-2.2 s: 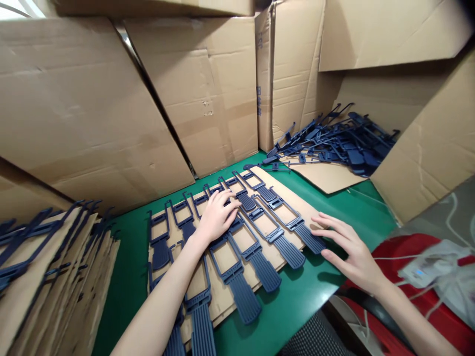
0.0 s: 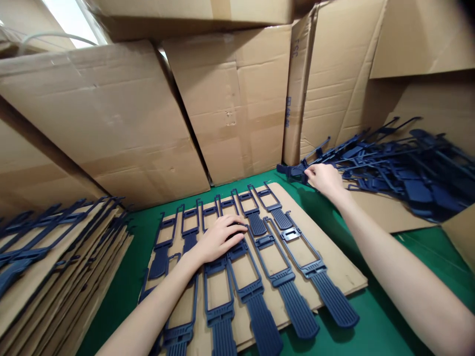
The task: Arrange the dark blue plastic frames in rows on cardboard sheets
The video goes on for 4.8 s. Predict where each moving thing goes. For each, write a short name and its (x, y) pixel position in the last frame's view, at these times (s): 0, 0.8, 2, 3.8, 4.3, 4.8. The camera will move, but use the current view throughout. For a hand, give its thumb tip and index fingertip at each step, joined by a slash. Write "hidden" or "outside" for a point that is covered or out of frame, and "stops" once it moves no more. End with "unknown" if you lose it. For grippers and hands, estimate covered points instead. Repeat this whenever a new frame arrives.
dark blue plastic frame: (315, 168) (317, 130) (236, 243) (296, 205) stops
left hand: (243, 236)/(250, 234) (243, 237)/(250, 235) (234, 225)/(233, 221) (228, 221)/(235, 213) stops
right hand: (306, 171)/(306, 173) (322, 141)/(308, 137) (247, 214)/(234, 212) (293, 194)/(292, 192) (318, 190)/(328, 184) (326, 178)/(328, 181)

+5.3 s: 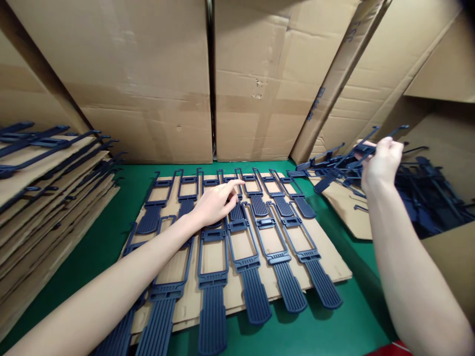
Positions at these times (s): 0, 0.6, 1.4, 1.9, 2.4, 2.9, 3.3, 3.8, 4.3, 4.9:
dark blue plastic frame: (355, 161) (348, 197) (364, 253) (333, 253) (342, 254) (342, 255) (338, 255) (334, 254) (331, 253) (329, 254)
left hand: (235, 198)/(244, 185) (237, 199)/(246, 194) (239, 200)/(245, 203) (240, 200)/(245, 203) (240, 201)/(245, 203) (240, 201)/(245, 203) (240, 201)/(245, 203) (240, 201)/(245, 203) (241, 201)/(245, 203) (240, 177)/(254, 173)
right hand: (389, 140)/(383, 143) (317, 167)/(311, 164) (324, 196)/(315, 194) (315, 201)/(311, 196) (320, 201)/(313, 197) (318, 201)/(312, 198) (315, 202)/(310, 200) (314, 202)/(308, 204) (312, 201)/(306, 203) (316, 200)/(313, 209)

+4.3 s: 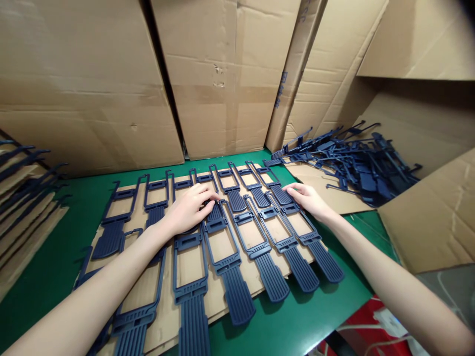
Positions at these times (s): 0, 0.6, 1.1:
left hand: (214, 201)/(220, 202) (205, 177)/(221, 170) unknown
right hand: (286, 189)/(282, 192) (290, 188)/(289, 197) (299, 191)/(296, 198)

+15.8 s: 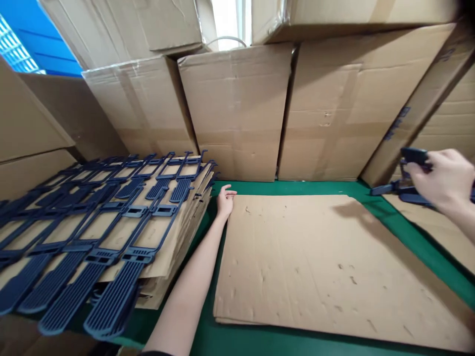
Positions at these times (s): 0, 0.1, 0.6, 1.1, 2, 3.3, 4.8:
dark blue plastic frame: (414, 163) (375, 166) (245, 223) stops
dark blue plastic frame: (392, 188) (392, 188) (392, 188) (392, 188) (407, 188) (277, 240) (252, 284)
left hand: (230, 196)/(232, 186) (230, 196)/(230, 184) (233, 196)/(228, 183) (244, 199)/(245, 194) (242, 194)/(243, 193) (238, 198)/(245, 196) (238, 196)/(242, 192)
right hand: (402, 167)/(406, 163) (370, 175)/(368, 168) unknown

